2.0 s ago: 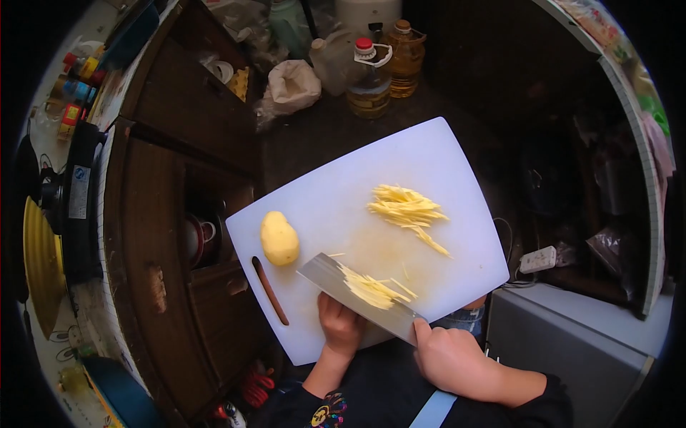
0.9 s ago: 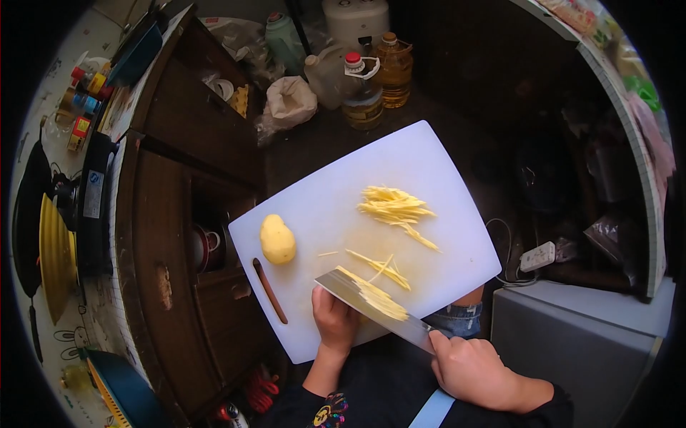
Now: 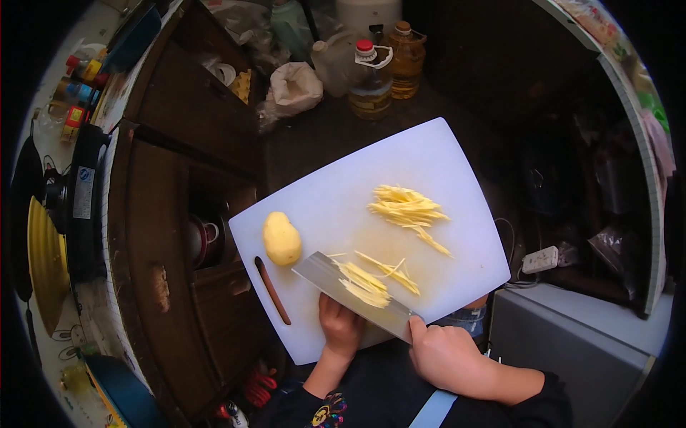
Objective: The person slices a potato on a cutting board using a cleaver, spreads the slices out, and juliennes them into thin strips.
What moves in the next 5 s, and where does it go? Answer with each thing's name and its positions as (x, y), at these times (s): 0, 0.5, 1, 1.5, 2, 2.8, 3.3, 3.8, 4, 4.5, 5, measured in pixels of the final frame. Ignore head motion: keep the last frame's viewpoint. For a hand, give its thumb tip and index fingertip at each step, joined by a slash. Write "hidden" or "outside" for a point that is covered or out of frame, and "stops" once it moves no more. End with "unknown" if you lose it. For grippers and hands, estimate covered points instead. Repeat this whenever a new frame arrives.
steel cleaver: (357, 294) (380, 298) (384, 318) (383, 318) (362, 301) (385, 298) (380, 321) (373, 314) (358, 300) (367, 297) (380, 320)
right hand: (414, 348)/(420, 327) (435, 350)/(439, 332) (437, 372)/(444, 350) (440, 368)/(446, 348) (415, 353)/(425, 334) (436, 356)/(441, 340) (434, 374)/(442, 353) (429, 367)/(436, 343) (411, 352)/(421, 334) (426, 348)/(427, 330) (434, 373)/(439, 351)

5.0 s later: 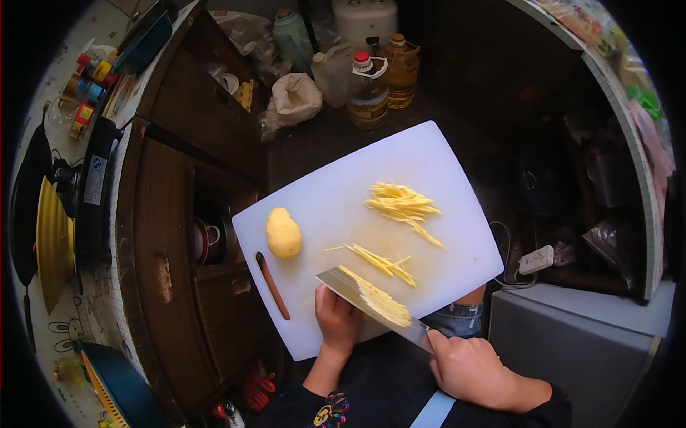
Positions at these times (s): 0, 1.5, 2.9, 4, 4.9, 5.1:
steel cleaver: (377, 308) (403, 265) (434, 262) (429, 296) (421, 305) (408, 302)
bunch of julienned potato strips: (402, 205) (402, 205) (404, 220) (406, 214) stops
left hand: (355, 292)/(354, 280) (338, 287)/(337, 284) (412, 258)/(380, 243) (393, 253)/(385, 250) (325, 274)/(325, 269) (328, 292)/(327, 283)
right hand: (432, 360)/(436, 339) (456, 304)/(453, 280) (469, 282)/(475, 282) (483, 312)/(487, 314) (474, 332)/(475, 315) (464, 341)/(461, 319)

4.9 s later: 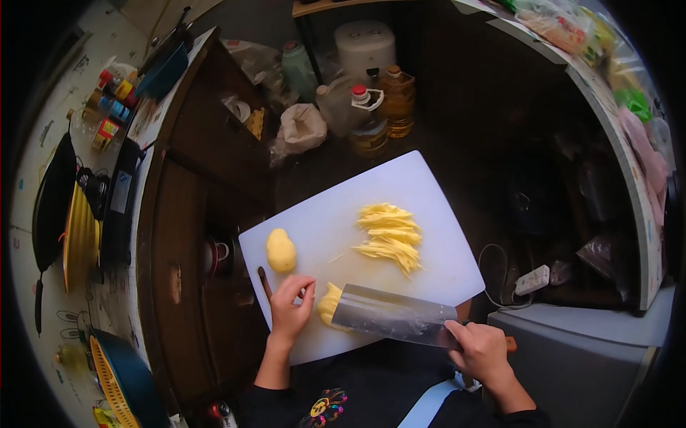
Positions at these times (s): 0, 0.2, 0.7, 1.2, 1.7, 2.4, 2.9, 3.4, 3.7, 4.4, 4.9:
steel cleaver: (399, 317) (387, 314) (393, 300) (376, 304) (359, 326) (354, 318) (333, 300) (356, 305) (358, 322) (351, 314) (332, 302)
stack of potato slices: (331, 307) (331, 307) (331, 307) (348, 308) (346, 300) (347, 297) (349, 308) (351, 319) hidden hidden hidden
left hand: (314, 286)/(314, 281) (317, 302)/(317, 294) (333, 270)/(338, 249) (346, 307)/(344, 302) (344, 311)/(342, 300) (345, 313)/(344, 297) (344, 315)/(342, 301) (342, 308)/(340, 299) (343, 310)/(340, 299) stops
right hand: (450, 345)/(449, 327) (439, 351)/(435, 330) (434, 347)/(429, 330) (418, 356)/(412, 330) (407, 375)/(402, 347) (401, 369)/(398, 340) (379, 344)/(378, 320) (398, 354)/(397, 331) (403, 368)/(400, 344) (401, 358)/(399, 336) (382, 344)/(379, 322)

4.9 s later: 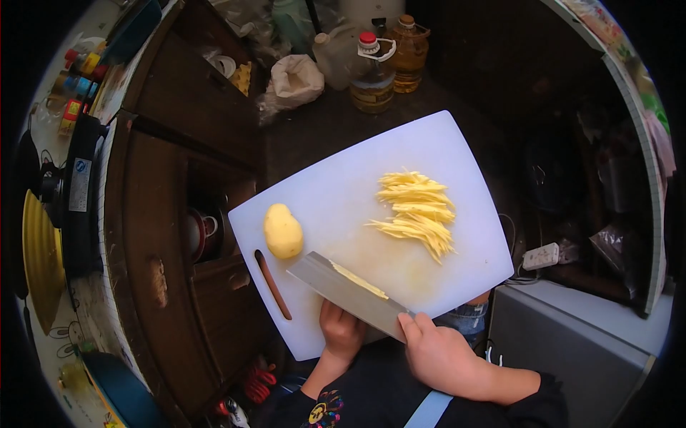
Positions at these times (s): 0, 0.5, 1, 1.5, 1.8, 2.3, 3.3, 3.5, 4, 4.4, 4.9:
steel cleaver: (352, 295) (381, 305) (380, 320) (368, 306) (351, 295) (375, 298) (374, 314) (362, 304) (351, 300) (380, 306) (379, 324)
right hand: (413, 344)/(409, 318) (435, 358)/(433, 334) (440, 369)/(435, 345) (428, 354)/(424, 332) (411, 345)/(408, 321) (429, 347)/(429, 331) (434, 363)/(432, 345) (423, 352)/(420, 332) (414, 348)/(411, 324) (436, 358)/(435, 339) (438, 372)/(435, 354)

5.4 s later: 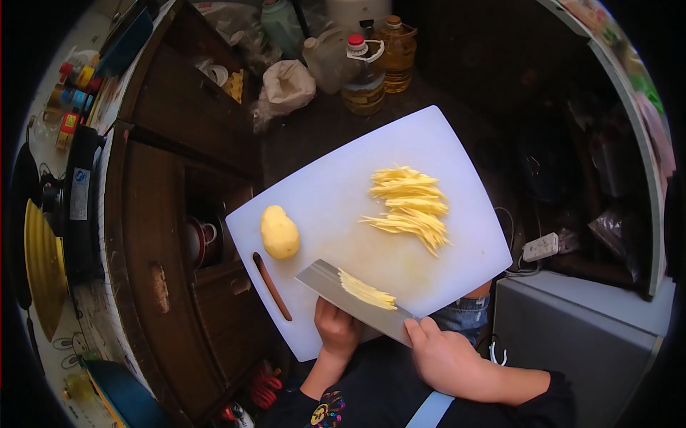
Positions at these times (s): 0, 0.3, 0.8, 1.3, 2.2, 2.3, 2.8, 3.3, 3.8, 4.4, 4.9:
steel cleaver: (358, 301) (342, 289) (410, 281) (433, 276) (447, 255) (447, 258) (444, 293) (417, 296) (393, 304) (382, 309) (380, 324)
stack of potato slices: (370, 320) (370, 320) (366, 303) (389, 321) (389, 321) (389, 321) (389, 321) (389, 321) (356, 305) (351, 311) (366, 290)
left hand: (357, 303)/(354, 288) (357, 299)/(353, 288) (342, 294)/(341, 291) (424, 308)/(434, 292) (430, 254)/(434, 231) (429, 251)/(432, 226) (393, 245)/(404, 224) (351, 305)/(351, 303) (348, 319)/(332, 304) (342, 314)/(337, 304) (355, 304)/(350, 293)
right hand: (419, 347)/(416, 327) (407, 333)/(403, 317) (464, 317)/(457, 299) (476, 298)/(467, 285) (484, 276)/(478, 267) (483, 279)/(477, 269) (491, 306)/(487, 299) (471, 350)/(463, 328) (443, 362)/(437, 336) (432, 361)/(427, 330) (435, 374)/(428, 346)

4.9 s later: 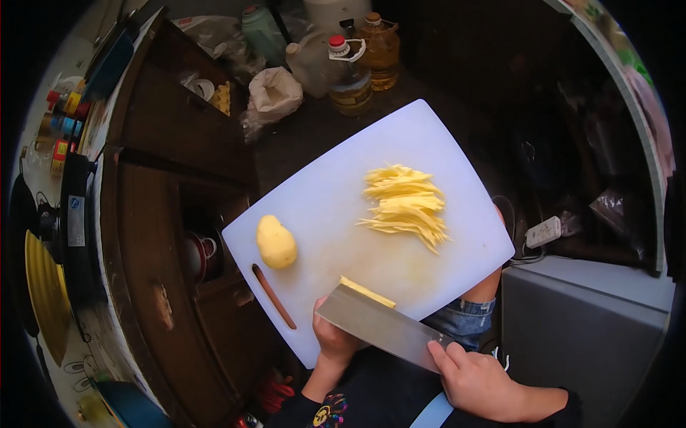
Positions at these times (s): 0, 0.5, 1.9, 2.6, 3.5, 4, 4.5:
steel cleaver: (384, 326) (381, 325) (369, 296) (379, 324) (347, 299) (376, 321) (376, 323)
stack of potato slices: (367, 293) (368, 291) (372, 318) hidden hidden hidden hidden
right hand: (444, 373)/(434, 345) (443, 371)/(431, 342) (433, 343)/(425, 319) (443, 369)/(438, 346) (414, 344)/(407, 322) (442, 364)/(436, 343) (439, 365)/(436, 344)

